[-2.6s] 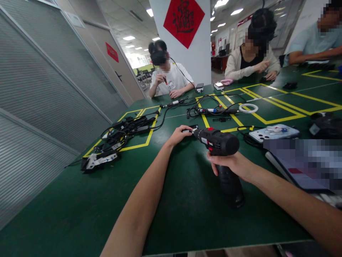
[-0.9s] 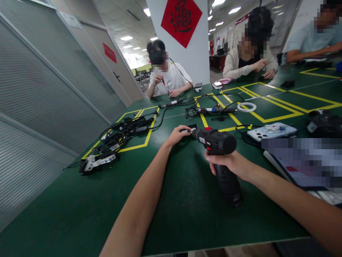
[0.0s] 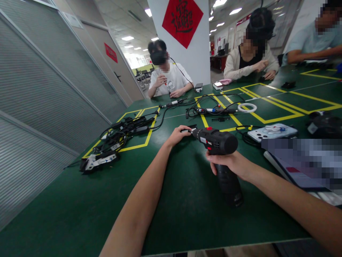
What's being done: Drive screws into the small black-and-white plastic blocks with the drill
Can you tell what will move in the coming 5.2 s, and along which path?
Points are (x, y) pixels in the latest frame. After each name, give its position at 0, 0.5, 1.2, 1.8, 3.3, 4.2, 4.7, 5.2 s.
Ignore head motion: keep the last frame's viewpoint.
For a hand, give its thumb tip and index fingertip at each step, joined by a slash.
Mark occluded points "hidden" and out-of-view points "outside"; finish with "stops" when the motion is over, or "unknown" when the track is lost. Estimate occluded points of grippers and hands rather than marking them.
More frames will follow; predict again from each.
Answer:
right hand: (209, 160)/(208, 159) (209, 159)/(207, 158) (216, 157)/(210, 158) (215, 157)/(210, 158) (209, 163)/(209, 161) stops

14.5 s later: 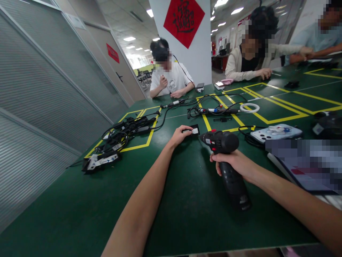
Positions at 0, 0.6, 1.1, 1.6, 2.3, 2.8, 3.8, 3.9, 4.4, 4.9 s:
black cordless drill: (228, 160) (220, 175) (212, 181) stops
black plastic block: (192, 131) (192, 132) (191, 132) (190, 132) (190, 131) (192, 130) (154, 133) (135, 146) (90, 197) (79, 211)
white plastic block: (195, 131) (195, 131) (195, 131) (195, 131) (191, 132) (193, 132) (193, 131) (192, 134) (192, 137) (175, 148)
left hand: (191, 132)/(193, 130) (195, 138)/(193, 128) (192, 137)/(194, 128) (193, 135)/(194, 126) (193, 137)/(192, 129) (192, 136)/(192, 129) (156, 131)/(152, 127) (138, 141)/(133, 140) (92, 191)/(87, 191) (158, 167)/(146, 144)
right hand: (212, 157)/(212, 160) (205, 169)/(207, 144) (202, 179)/(203, 151) (195, 133)/(200, 120) (210, 130)/(203, 127) (204, 130)/(200, 126) (199, 133)/(197, 129) (198, 135)/(197, 133) (198, 137)/(196, 135) (183, 149)/(180, 145)

